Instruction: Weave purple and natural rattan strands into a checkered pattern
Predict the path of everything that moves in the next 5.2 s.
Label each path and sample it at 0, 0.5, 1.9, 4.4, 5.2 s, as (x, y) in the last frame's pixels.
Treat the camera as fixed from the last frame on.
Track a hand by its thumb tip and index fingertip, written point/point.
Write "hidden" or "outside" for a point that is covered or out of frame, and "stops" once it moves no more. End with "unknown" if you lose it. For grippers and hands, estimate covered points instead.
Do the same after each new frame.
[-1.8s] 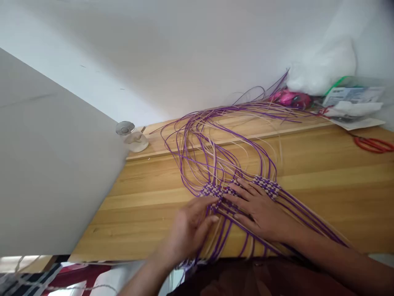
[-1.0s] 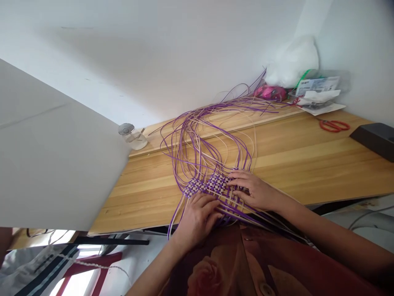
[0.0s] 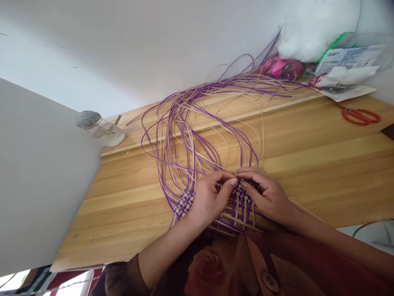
purple and natural rattan weaving: (222, 197) (216, 196) (219, 197) (220, 198) (213, 199)
left hand: (232, 180)/(234, 181) (198, 168)/(209, 174) (227, 171)/(225, 179) (220, 172)/(225, 175) unknown
right hand: (245, 183)/(236, 176) (225, 181)/(229, 170) (224, 144)/(226, 152) (286, 54)/(286, 70) (224, 194)/(222, 191)

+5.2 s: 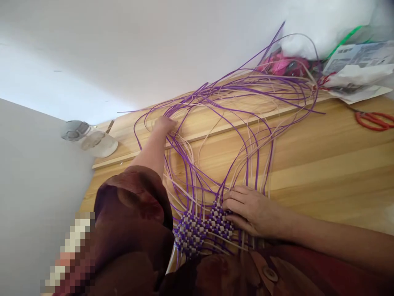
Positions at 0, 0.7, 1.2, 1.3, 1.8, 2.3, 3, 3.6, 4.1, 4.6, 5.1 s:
purple and natural rattan weaving: (217, 223) (222, 225) (223, 224) (224, 223) (225, 223) (223, 222) (224, 227) stops
right hand: (229, 217)/(226, 212) (236, 208)/(238, 211) (242, 216)/(235, 214) (241, 213)/(235, 211) (245, 205)/(236, 203) (244, 206)/(234, 203) (249, 205)/(237, 204) (245, 205)/(231, 201) (245, 203)/(229, 195) (251, 195)/(243, 191) (256, 196)/(247, 197)

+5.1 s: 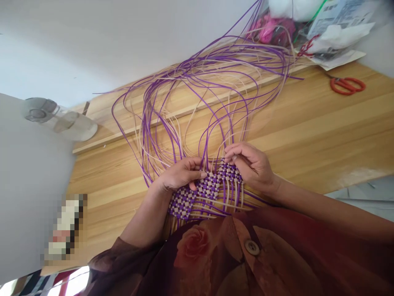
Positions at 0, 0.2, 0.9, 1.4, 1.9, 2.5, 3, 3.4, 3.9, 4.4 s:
left hand: (211, 177)/(217, 169) (211, 175)/(216, 171) (216, 180)/(218, 172) (218, 162)/(213, 172) (219, 182)/(218, 177) (215, 182)/(215, 176) (215, 182)/(217, 177) (220, 180)/(217, 176) (217, 179)/(212, 174) (217, 176)/(212, 171)
right hand: (236, 158)/(228, 160) (235, 157)/(227, 158) (225, 166)/(215, 162) (221, 168)/(213, 163) (222, 172)/(226, 174) (246, 151)/(234, 144) (222, 185)/(213, 171) (216, 193)/(216, 171) (222, 177)/(222, 179) (214, 175)/(218, 174)

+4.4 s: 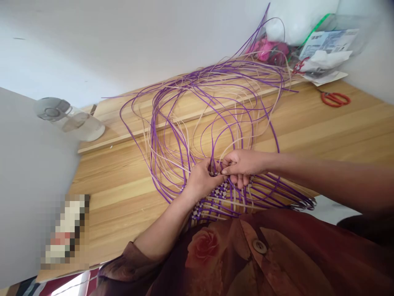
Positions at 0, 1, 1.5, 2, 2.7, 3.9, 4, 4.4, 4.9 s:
left hand: (226, 175)/(221, 171) (226, 178)/(221, 172) (225, 177)/(220, 171) (226, 178)/(224, 173) (225, 178)/(224, 172) (226, 175)/(225, 172) (227, 173)/(225, 173) (231, 173)/(229, 178) (228, 180)/(224, 181)
right hand: (222, 174)/(226, 173) (226, 168)/(222, 171) (224, 156)/(230, 159) (218, 158)/(227, 159) (229, 168)/(229, 168) (234, 175)/(234, 174) (235, 174)/(235, 175) (238, 176)/(241, 181) (239, 177)/(242, 182)

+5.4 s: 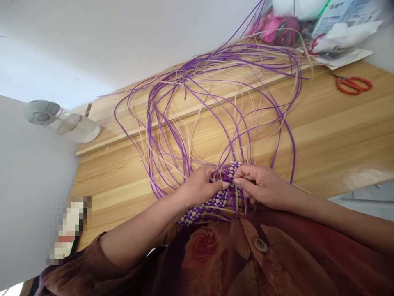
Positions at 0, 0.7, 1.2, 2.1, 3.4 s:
left hand: (230, 185)/(233, 185) (228, 177)/(223, 183) (229, 176)/(222, 182) (230, 177)/(222, 185) (231, 183)/(222, 182)
right hand: (235, 179)/(239, 186) (238, 184)/(244, 189) (236, 209)/(237, 197) (233, 174)/(233, 178) (231, 172)/(232, 171)

